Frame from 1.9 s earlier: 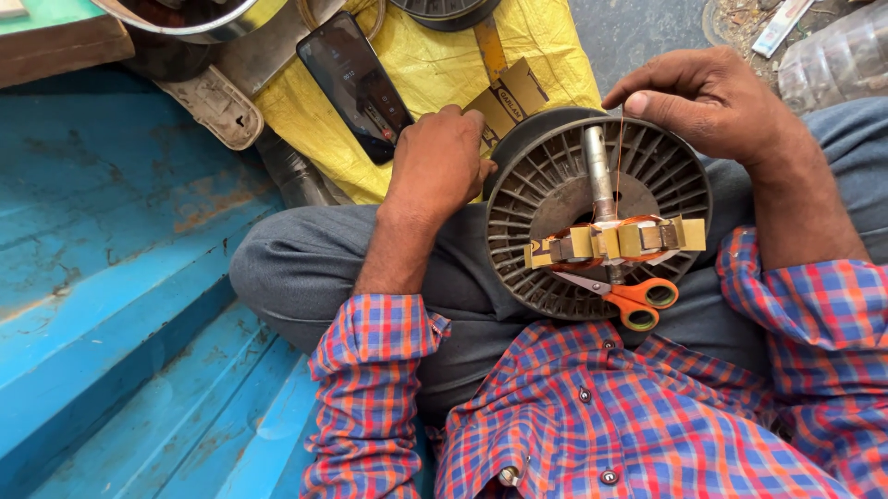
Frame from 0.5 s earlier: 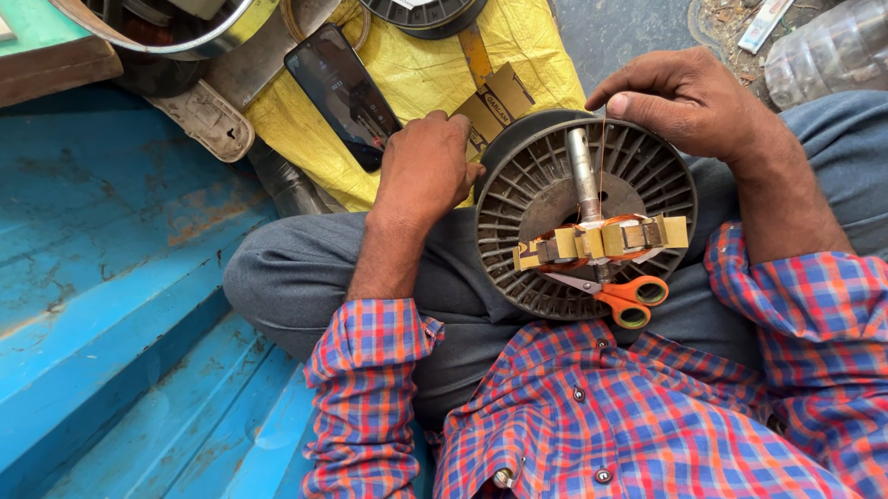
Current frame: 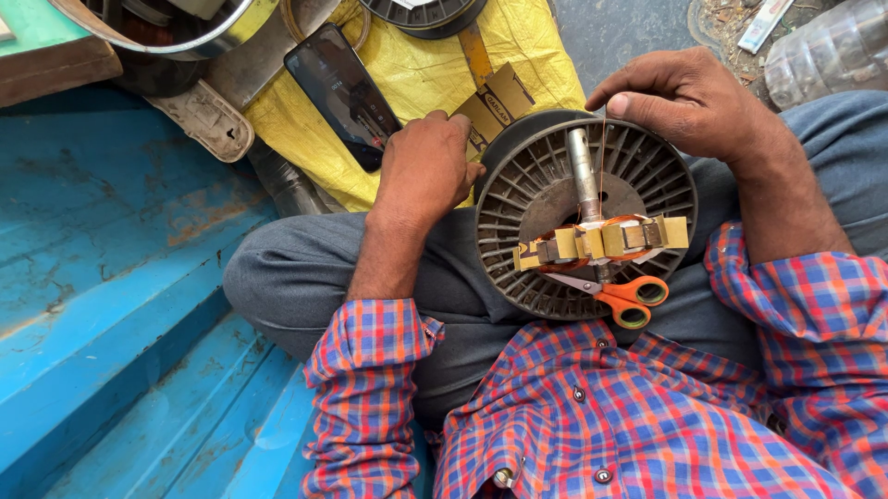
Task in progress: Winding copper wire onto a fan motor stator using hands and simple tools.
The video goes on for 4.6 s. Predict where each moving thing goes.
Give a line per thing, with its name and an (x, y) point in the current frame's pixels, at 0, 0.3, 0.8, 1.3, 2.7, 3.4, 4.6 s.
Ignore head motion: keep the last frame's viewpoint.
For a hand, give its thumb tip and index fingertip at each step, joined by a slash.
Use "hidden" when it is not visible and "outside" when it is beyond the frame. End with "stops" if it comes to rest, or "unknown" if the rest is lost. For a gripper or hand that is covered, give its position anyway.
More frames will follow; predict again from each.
thin copper wire: (602, 155) (602, 155) (601, 156) (600, 156) (637, 252) hidden hidden
left hand: (481, 172)/(457, 143) (482, 172)/(457, 143) (481, 173)/(456, 144) (481, 173)/(456, 144) (630, 303)/(639, 285) (650, 365)/(654, 340) (660, 185)/(635, 171)
right hand: (615, 106)/(596, 100) (616, 106)/(598, 101) (614, 106)/(596, 101) (614, 108)/(596, 102) (642, 236)/(623, 225) (678, 310)/(655, 294) (732, 163)/(724, 154)

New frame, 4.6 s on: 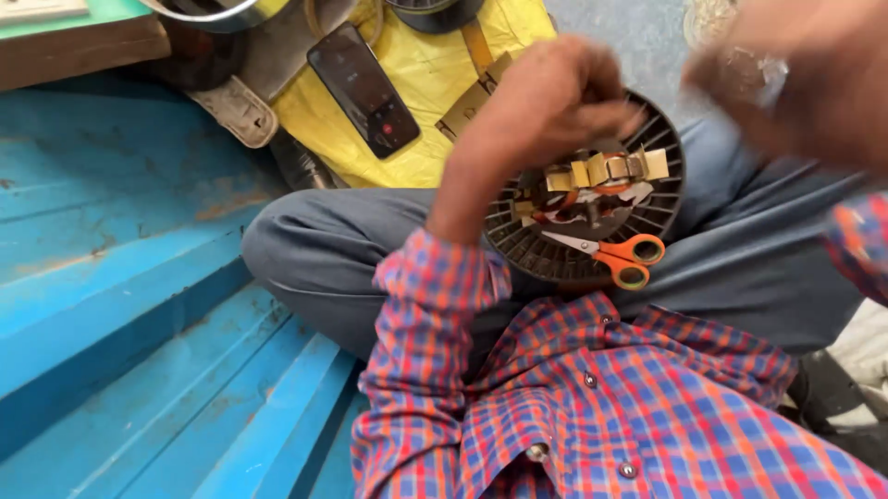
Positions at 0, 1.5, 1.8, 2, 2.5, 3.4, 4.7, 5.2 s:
thin copper wire: hidden hidden (666, 110) (635, 134) (829, 221) hidden hidden hidden
left hand: (629, 96)/(607, 87) (598, 127)/(587, 77) (616, 66)/(577, 69) (604, 106)/(565, 106) (574, 103)/(573, 90) (624, 243)/(627, 218) (612, 200)/(638, 183) (633, 106)/(618, 98)

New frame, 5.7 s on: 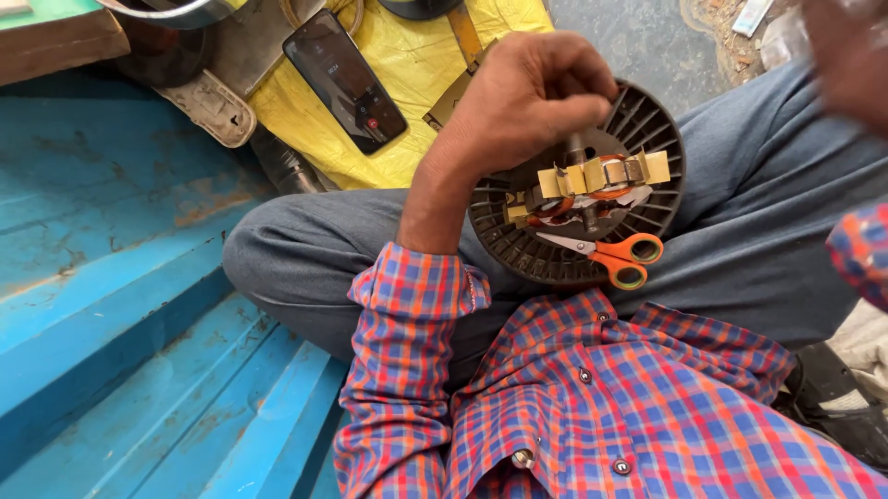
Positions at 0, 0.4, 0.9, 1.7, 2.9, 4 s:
thin copper wire: hidden (829, 220) (595, 124) (598, 113) (634, 124) (637, 122)
left hand: (605, 111)/(609, 96) (579, 142)/(594, 122) (615, 192)/(594, 186) (505, 198)/(492, 194) (484, 136)/(472, 117) (485, 130)/(473, 117)

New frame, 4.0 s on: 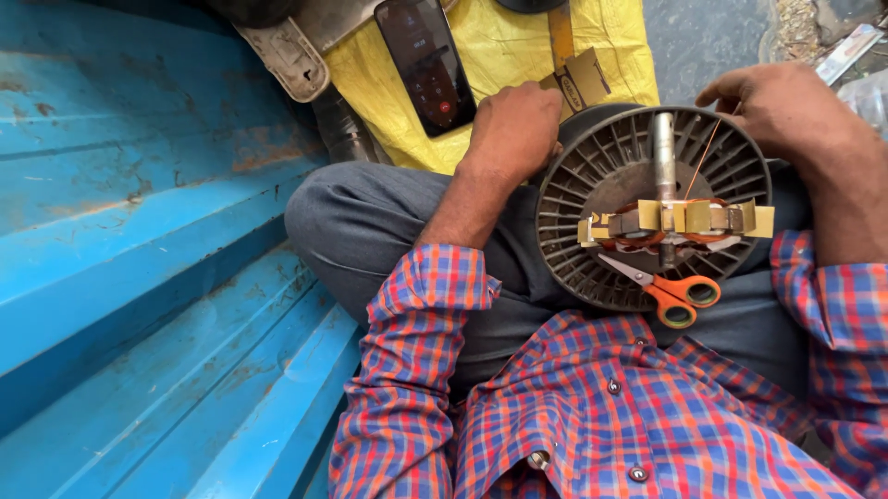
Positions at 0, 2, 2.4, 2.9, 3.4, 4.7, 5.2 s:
thin copper wire: (702, 159) (736, 153) (718, 214) (753, 198) (731, 176) (735, 173) (686, 152)
left hand: (553, 130)/(544, 113) (721, 248)/(733, 229) (657, 241)/(661, 196) (655, 293)/(656, 286) (639, 264)/(635, 258) (703, 140)/(716, 111) (714, 111)/(700, 115)
right hand: (701, 118)/(713, 91) (757, 159)/(726, 143) (728, 211)/(717, 190) (792, 236)/(811, 214) (699, 282)/(714, 273) (707, 277)/(727, 268) (791, 228)/(781, 210)

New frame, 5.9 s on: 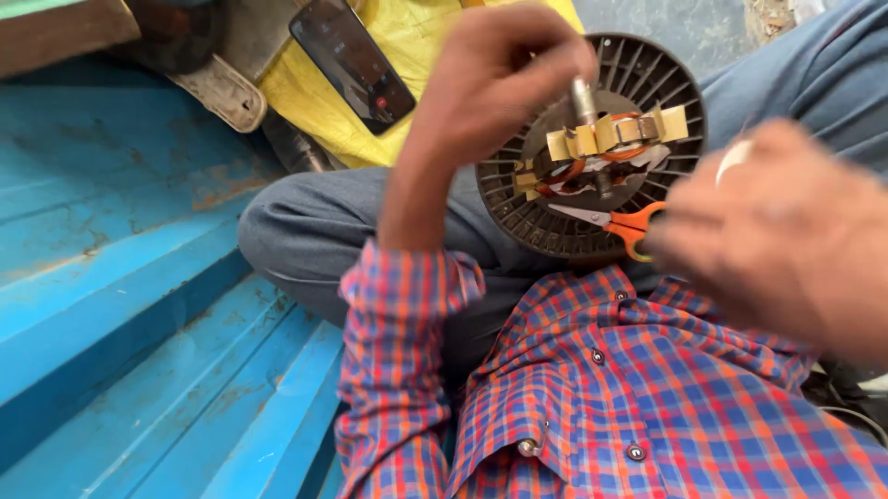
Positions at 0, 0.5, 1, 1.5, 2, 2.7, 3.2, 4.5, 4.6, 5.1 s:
thin copper wire: (565, 74) (587, 79) (613, 85) (624, 82) (615, 69) (629, 81) hidden (866, 128) (867, 123) (872, 106)
left hand: (582, 90)/(579, 83) (608, 87)/(576, 96) (592, 198)/(583, 191) (603, 166)/(587, 146) (375, 122)/(377, 119) (384, 104)/(370, 87) (593, 167)/(602, 140) (609, 125)/(593, 95) (576, 186)/(587, 158) (608, 65)/(596, 43)

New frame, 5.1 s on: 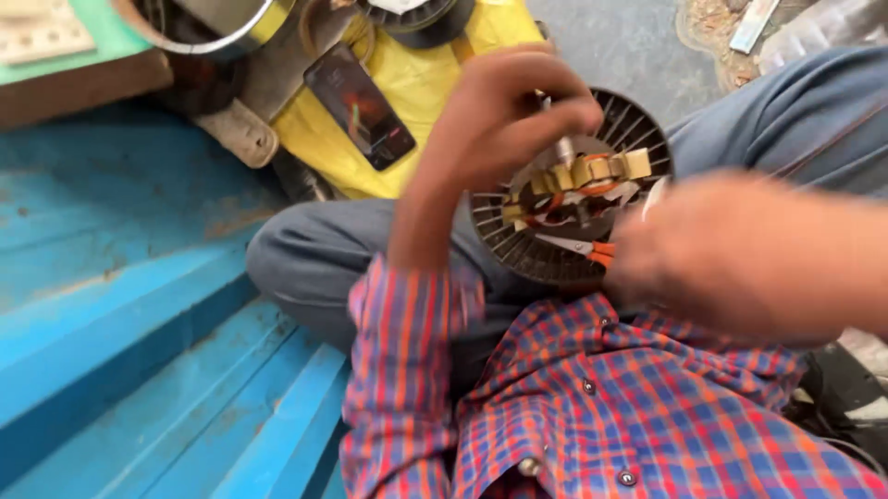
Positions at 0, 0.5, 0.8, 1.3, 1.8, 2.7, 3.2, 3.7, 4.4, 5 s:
thin copper wire: (826, 144) (819, 152) (816, 157) (810, 164) (719, 152) (585, 134) hidden hidden hidden hidden
left hand: (596, 107)/(585, 87) (618, 114)/(593, 97) (597, 231)/(605, 217) (583, 152)/(581, 141) (574, 117)/(561, 99) (579, 201)/(570, 198) (586, 187)/(577, 176) (583, 118)/(572, 105) (585, 154)/(603, 127) (565, 127)/(566, 108)

